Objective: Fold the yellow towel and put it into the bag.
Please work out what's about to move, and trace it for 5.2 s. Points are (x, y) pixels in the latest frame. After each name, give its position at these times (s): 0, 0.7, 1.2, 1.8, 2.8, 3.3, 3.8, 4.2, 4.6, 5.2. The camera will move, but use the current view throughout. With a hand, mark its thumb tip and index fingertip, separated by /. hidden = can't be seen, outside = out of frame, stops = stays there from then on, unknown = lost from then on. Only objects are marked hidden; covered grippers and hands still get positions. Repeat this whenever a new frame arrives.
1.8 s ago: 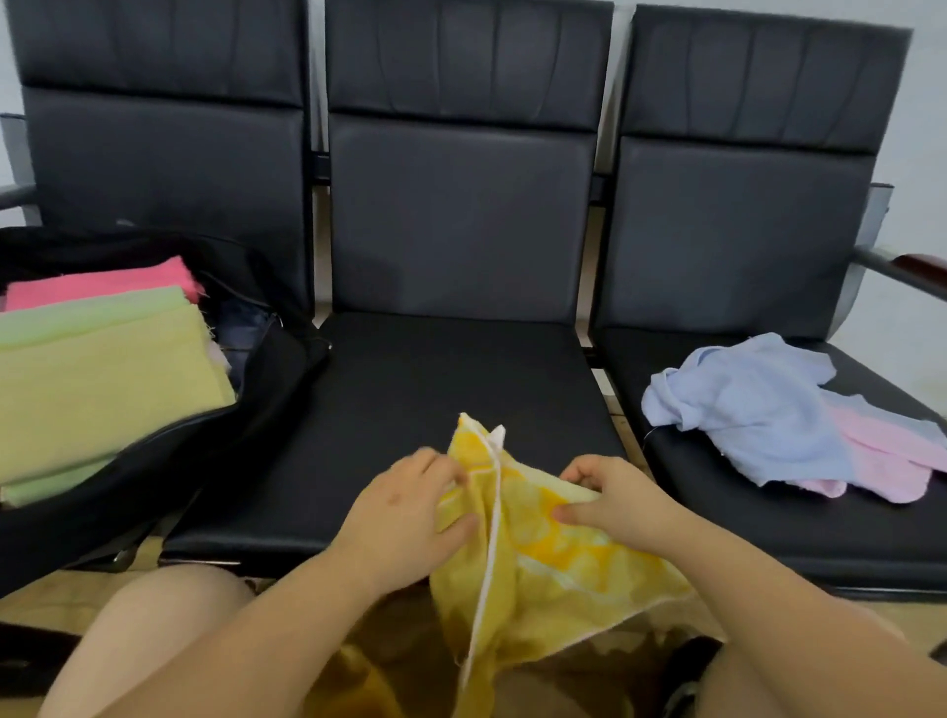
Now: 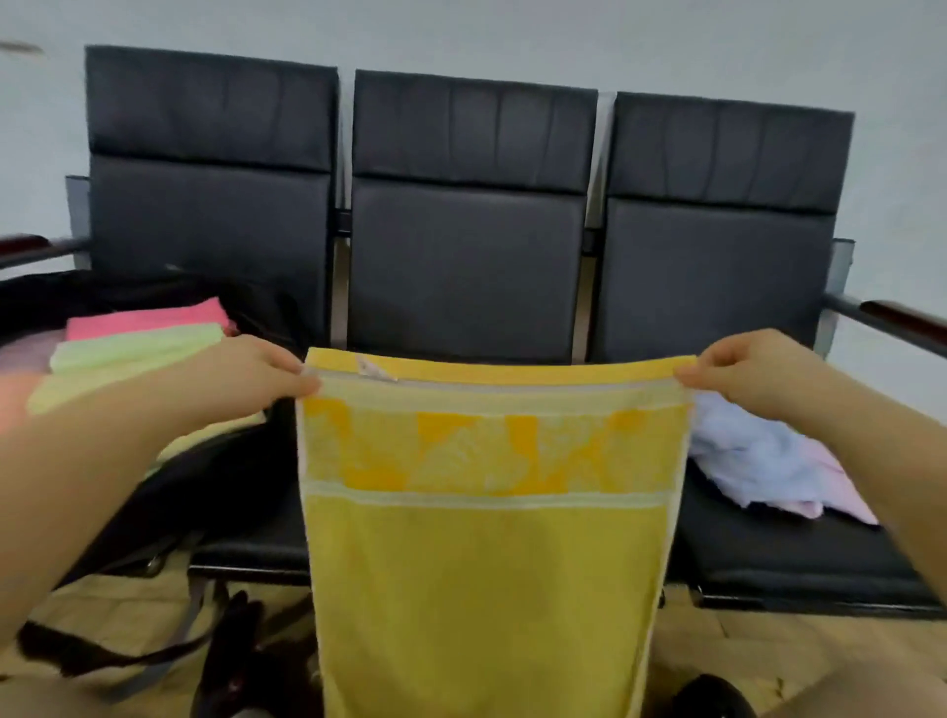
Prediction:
yellow towel with patterned band: (488, 540) (484, 484) (482, 437) (480, 437) (496, 495) (499, 520) (494, 549) (501, 499) (494, 472) (485, 455)
left hand: (326, 369)/(321, 386) (440, 441)/(408, 398) (447, 382)/(430, 363) (443, 411)/(431, 393) (397, 454)/(388, 417) (368, 503)/(370, 503) (318, 398)/(328, 420) (355, 390)/(361, 414) (450, 479)/(428, 432) (391, 458)/(349, 432)
right hand: (676, 369)/(695, 391) (530, 436)/(563, 392) (520, 381)/(531, 371) (513, 411)/(524, 390) (609, 477)/(600, 452) (634, 521)/(651, 520) (671, 418)/(674, 442) (635, 397)/(633, 418) (535, 469)/(556, 417) (564, 481)/(594, 429)

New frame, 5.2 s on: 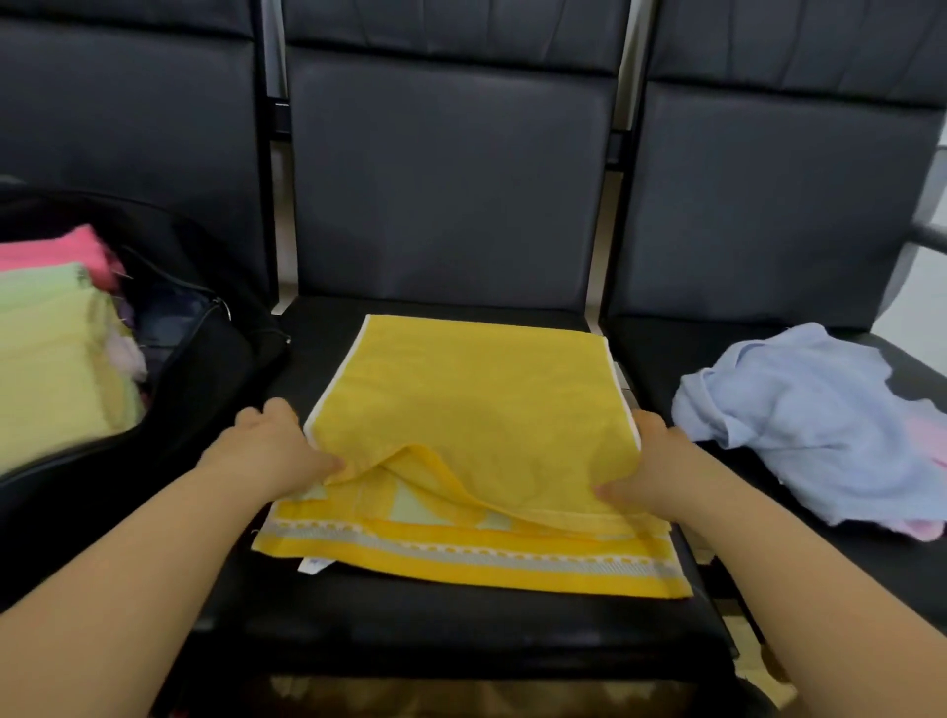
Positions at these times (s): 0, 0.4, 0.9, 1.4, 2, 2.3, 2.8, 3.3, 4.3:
yellow towel with patterned band: (476, 452) (479, 450) (484, 449) (483, 449) (480, 469) (480, 468) (501, 437) (476, 575) (488, 482)
left hand: (344, 459)/(287, 419) (319, 471)/(296, 481) (356, 456)/(307, 464) (297, 397)/(300, 411) (291, 524)/(280, 540) (278, 519)/(275, 551) (35, 151)/(55, 136) (175, 298)/(176, 292) (291, 337)/(308, 324)
right hand: (588, 490)/(627, 412) (640, 517)/(665, 539) (644, 505)/(663, 513) (674, 448)/(674, 455) (658, 568)/(678, 566) (659, 566)/(660, 550) outside/(931, 266) (764, 303)/(758, 285) (680, 352)/(661, 336)

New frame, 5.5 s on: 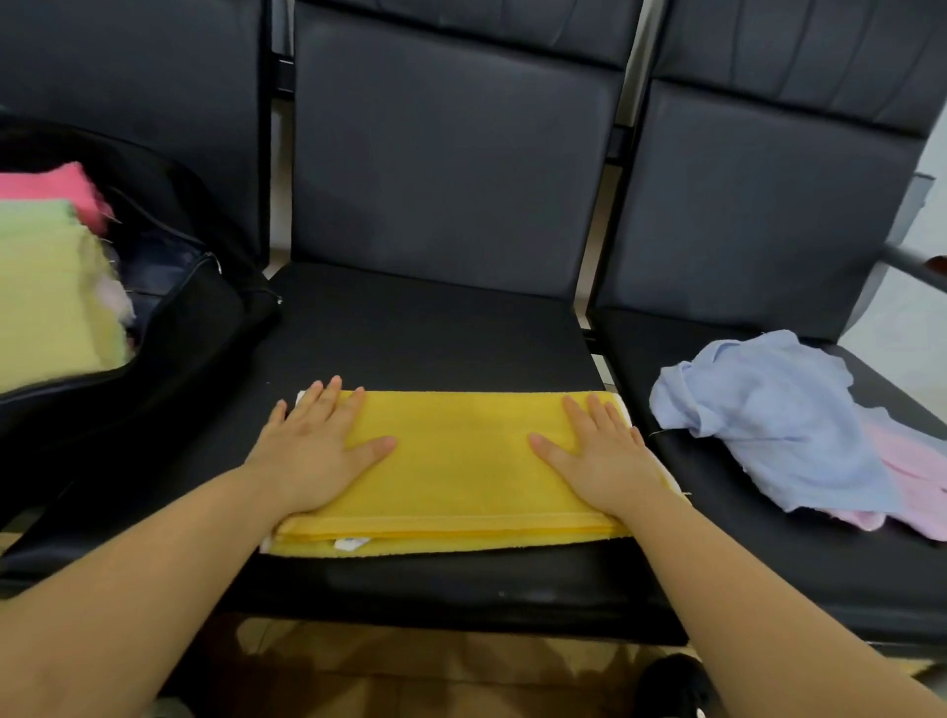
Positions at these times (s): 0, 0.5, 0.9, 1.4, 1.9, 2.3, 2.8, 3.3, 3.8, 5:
yellow towel with patterned band: (466, 471) (420, 486) (391, 510) (325, 545) (547, 456) (559, 481) (575, 502) (559, 536) (529, 520) (430, 447)
left hand: (392, 433)/(362, 380) (306, 588)/(309, 531) (298, 514)/(292, 513) (265, 435)/(268, 435) (495, 311)/(505, 330) (487, 426)/(476, 437) (565, 501)/(542, 446) (485, 593)/(477, 513) (442, 446)/(418, 477) (487, 358)/(474, 326)
right hand: (534, 435)/(567, 392) (357, 542)/(362, 514) (268, 550)/(308, 524) (465, 470)/(459, 445) (622, 417)/(628, 430) (618, 419)/(639, 438) (575, 451)/(574, 417) (582, 621)/(570, 499) (589, 479)/(594, 465) (430, 451)/(466, 334)

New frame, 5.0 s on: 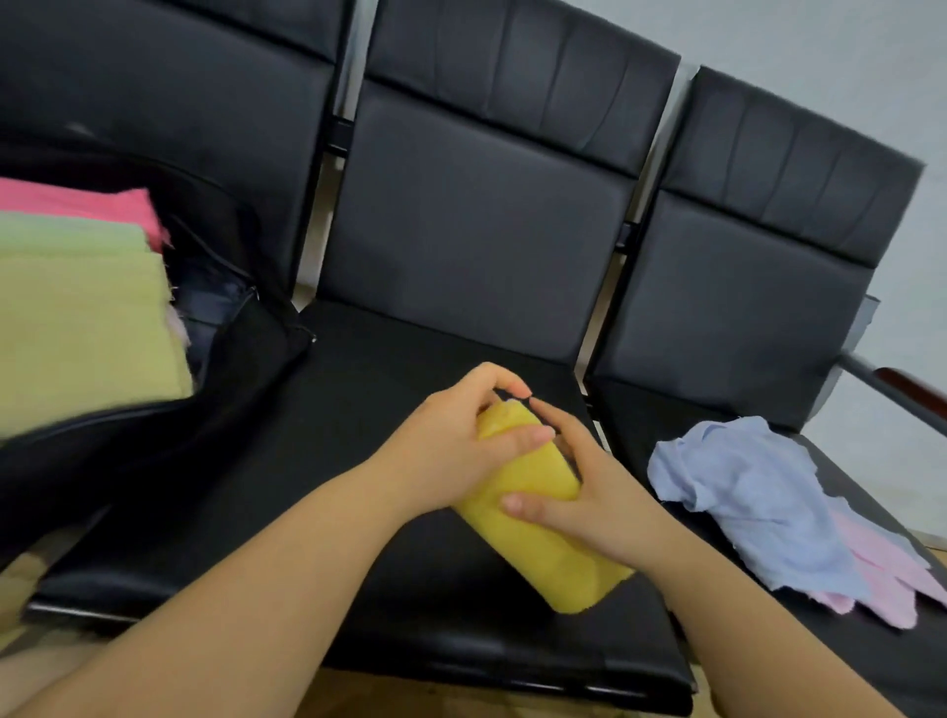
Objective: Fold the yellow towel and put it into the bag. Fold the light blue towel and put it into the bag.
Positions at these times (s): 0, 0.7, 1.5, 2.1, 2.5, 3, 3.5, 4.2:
yellow towel with patterned band: (536, 511) (54, 339) outside outside (5, 177) (22, 194) outside outside
light blue towel: (755, 496) hidden hidden hidden hidden hidden hidden (771, 466)
left hand: (549, 427)/(534, 396) outside outside outside outside (10, 212)/outside (339, 298)/(339, 273) (718, 465)/(687, 435)
right hand: (496, 509)/(516, 399) (75, 305)/(189, 334) (51, 145)/(36, 96) (69, 162)/(71, 154) (32, 181)/(56, 167) (28, 209)/(79, 190) (322, 374)/(337, 333) (744, 475)/(761, 452)

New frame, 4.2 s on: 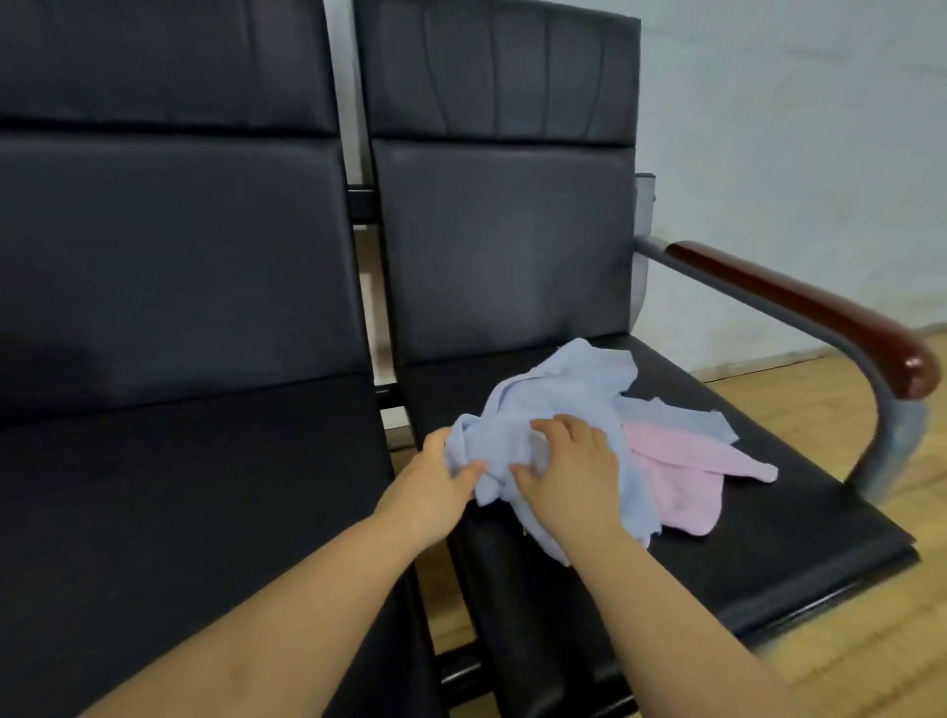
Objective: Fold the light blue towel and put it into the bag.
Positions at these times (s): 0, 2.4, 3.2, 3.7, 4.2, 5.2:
light blue towel: (555, 422) (582, 161) (21, 318) (98, 717) (174, 710) outside
left hand: (483, 457)/(459, 427) outside unknown
right hand: (516, 455)/(534, 416) outside outside (233, 619)/(256, 608) (274, 575)/(321, 518) outside

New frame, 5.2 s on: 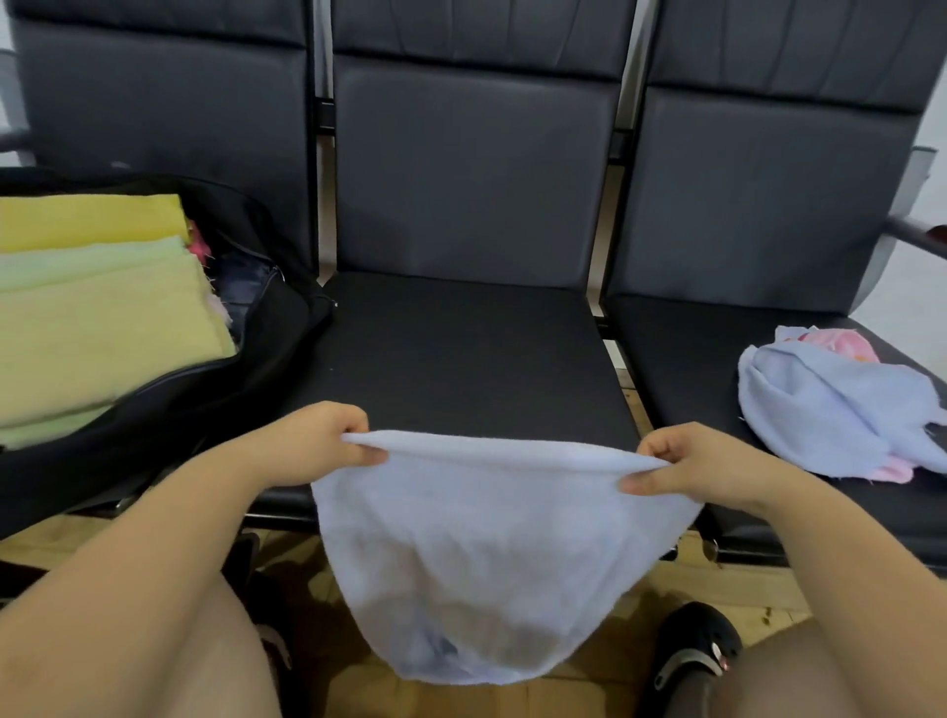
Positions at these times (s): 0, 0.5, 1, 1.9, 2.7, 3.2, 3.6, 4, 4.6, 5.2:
light blue towel: (496, 540) (526, 555) (497, 504) (483, 376) (487, 388) (498, 454) (501, 472) (495, 496) (490, 532) (488, 461)
left hand: (388, 453)/(355, 452) (320, 467)/(344, 451) (330, 351)/(342, 370) (442, 325)/(413, 285) (431, 321)/(392, 291) (373, 437)/(346, 432) (341, 424)/(375, 419) (349, 460)/(334, 477) (323, 362)/(303, 404) (355, 324)/(352, 332)
right hand: (617, 486)/(643, 489) (679, 443)/(656, 452) (664, 380)/(654, 396) (532, 330)/(565, 285) (544, 361)/(563, 322) (625, 452)/(636, 452) (661, 456)/(636, 441) (660, 475)/(680, 492) (688, 374)/(683, 393) (595, 347)/(607, 330)

